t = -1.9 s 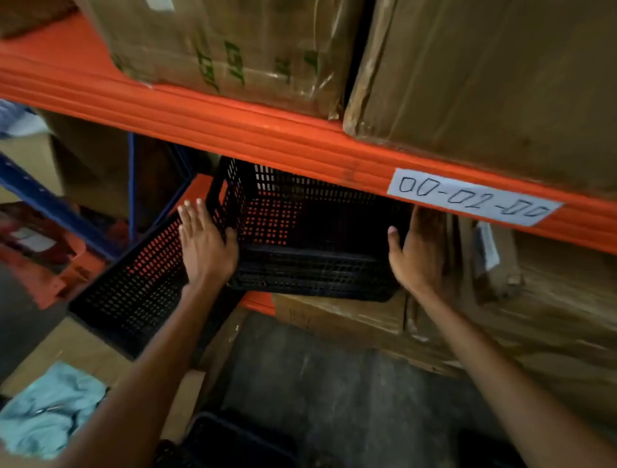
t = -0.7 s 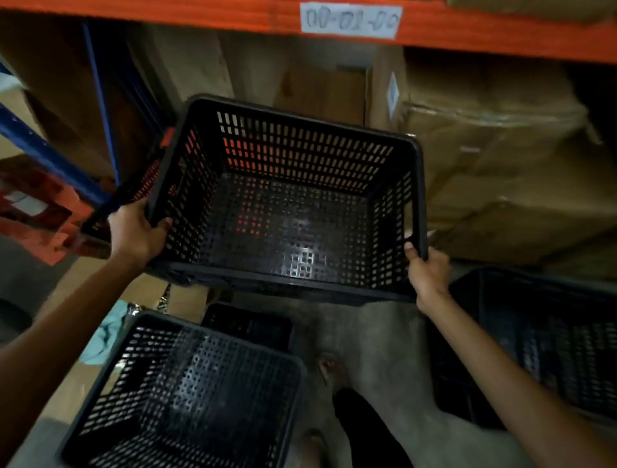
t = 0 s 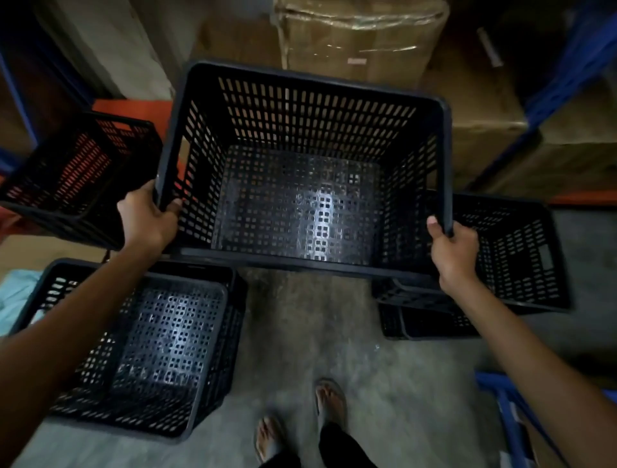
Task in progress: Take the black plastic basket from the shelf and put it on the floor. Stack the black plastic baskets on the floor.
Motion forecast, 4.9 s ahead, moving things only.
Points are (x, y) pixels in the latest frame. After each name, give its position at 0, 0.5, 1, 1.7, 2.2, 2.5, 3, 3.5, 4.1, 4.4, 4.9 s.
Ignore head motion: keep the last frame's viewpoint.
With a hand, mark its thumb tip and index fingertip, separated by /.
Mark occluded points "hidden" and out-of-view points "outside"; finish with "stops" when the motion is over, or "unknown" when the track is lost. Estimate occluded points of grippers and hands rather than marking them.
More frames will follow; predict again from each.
black plastic basket: (307, 178) (379, 371) outside (320, 377) (320, 376) (320, 376) (320, 376) (320, 376) (320, 376) hidden hidden
black plastic basket: (496, 253) (496, 253) (496, 253) (496, 253) (496, 253) (496, 253) (496, 253) (426, 256) (389, 334) (349, 420) (323, 397)
left hand: (178, 197)/(167, 186) (180, 415)/(162, 388) outside (252, 403)/(239, 395) outside/(309, 467) outside (415, 254)/(397, 237) (391, 234)/(384, 228) (322, 310)/(310, 318) (246, 412)/(235, 418) (229, 396)/(218, 403)
right hand: (433, 215)/(430, 228) outside outside (390, 400)/(394, 399) outside outside (555, 289)/(563, 272) (547, 255)/(550, 255) (529, 345)/(529, 347) (471, 418)/(472, 413) (418, 401)/(424, 397)

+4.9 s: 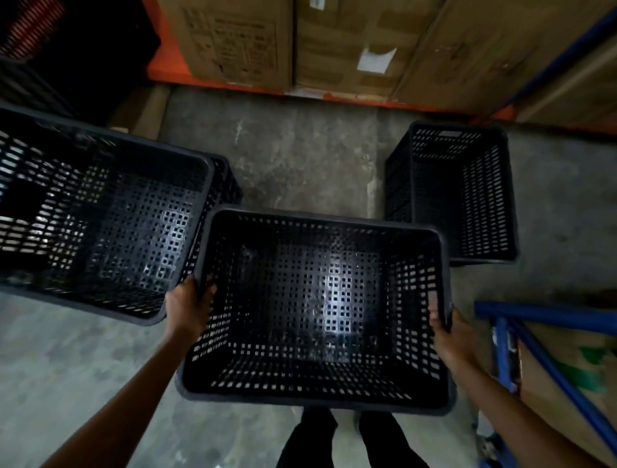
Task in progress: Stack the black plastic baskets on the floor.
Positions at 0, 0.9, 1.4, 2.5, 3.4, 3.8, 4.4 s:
black plastic basket: (318, 307) (319, 286) (324, 290) (321, 289) (323, 283) (318, 288) (310, 300)
left hand: (212, 285)/(199, 291) (217, 260)/(208, 256) (218, 264)/(209, 266) (214, 265)/(204, 260) (220, 264)/(208, 256) (217, 264)/(206, 256) (216, 280)/(217, 236)
right hand: (435, 307)/(439, 306) (438, 287)/(438, 289) (434, 297)/(434, 293) (435, 298)/(441, 295) (439, 292)/(450, 288) (436, 301)/(444, 299) (428, 298)/(444, 271)

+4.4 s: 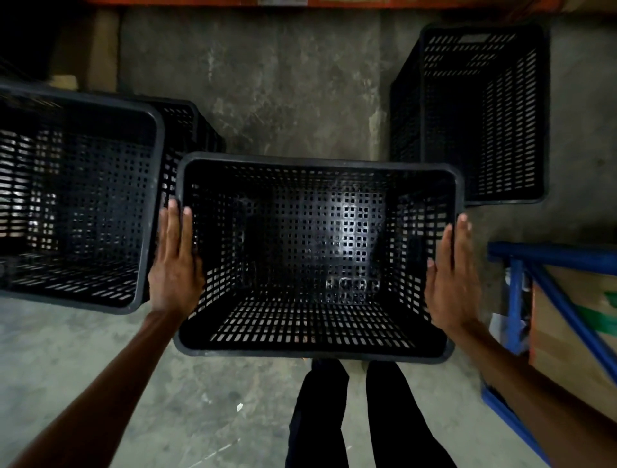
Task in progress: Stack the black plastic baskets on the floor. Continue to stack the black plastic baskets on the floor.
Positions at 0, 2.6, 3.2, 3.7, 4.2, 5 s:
black plastic basket: (472, 114) outside (587, 121) (336, 357) (339, 299) (334, 278)
left hand: (193, 258)/(183, 211) outside unknown
right hand: (435, 260)/(455, 229) outside unknown

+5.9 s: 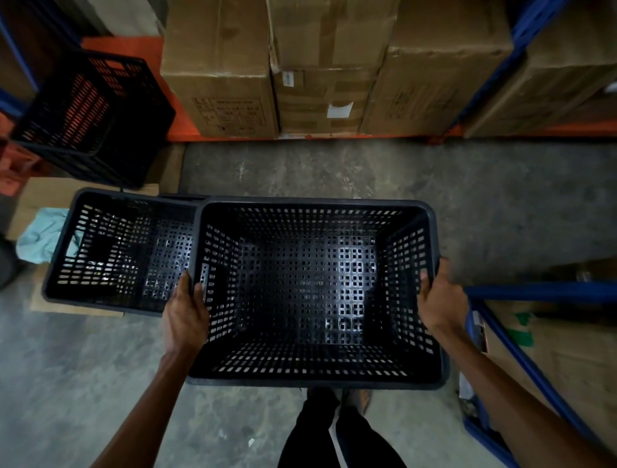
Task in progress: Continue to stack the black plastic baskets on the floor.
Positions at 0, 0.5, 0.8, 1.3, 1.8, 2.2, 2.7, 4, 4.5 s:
black plastic basket: (125, 253) (125, 253) (125, 253) (125, 253) (125, 253) (125, 253) (135, 249) outside (276, 248)
left hand: (197, 284)/(189, 278) (202, 279)/(192, 274) (205, 290)/(188, 253) (200, 294)/(198, 250) (158, 294)/(131, 256) (20, 279)/(16, 250) (74, 251)/(52, 234) outside outside
right hand: (429, 273)/(440, 265) (426, 272)/(441, 257) (412, 285)/(435, 252) (414, 281)/(427, 252) (322, 290)/(343, 251) (53, 286)/(71, 252) (206, 268)/(225, 258) outside (590, 197)/outside

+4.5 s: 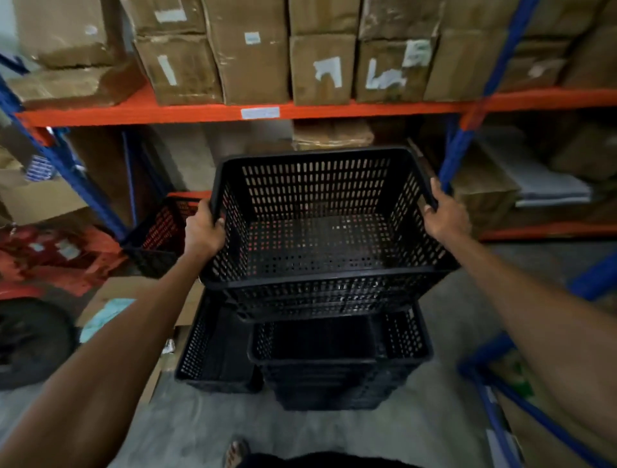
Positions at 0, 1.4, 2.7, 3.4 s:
black plastic basket: (326, 232) (340, 269) stops
left hand: (219, 221)/(211, 204) (243, 254)/(232, 239) (256, 259)/(245, 230) (239, 257)/(228, 233)
right hand: (427, 205)/(435, 179) (445, 251)/(448, 226) (426, 258)/(445, 225) (408, 241)/(428, 220)

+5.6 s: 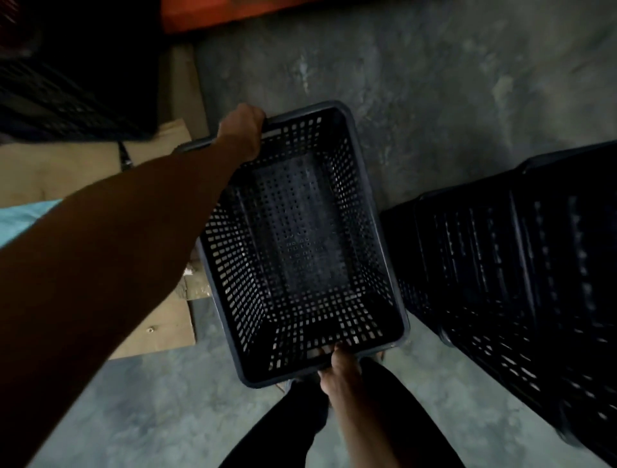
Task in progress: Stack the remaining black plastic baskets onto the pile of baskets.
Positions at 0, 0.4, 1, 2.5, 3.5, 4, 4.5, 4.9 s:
black plastic basket: (294, 246) (222, 236) hidden hidden hidden hidden hidden hidden

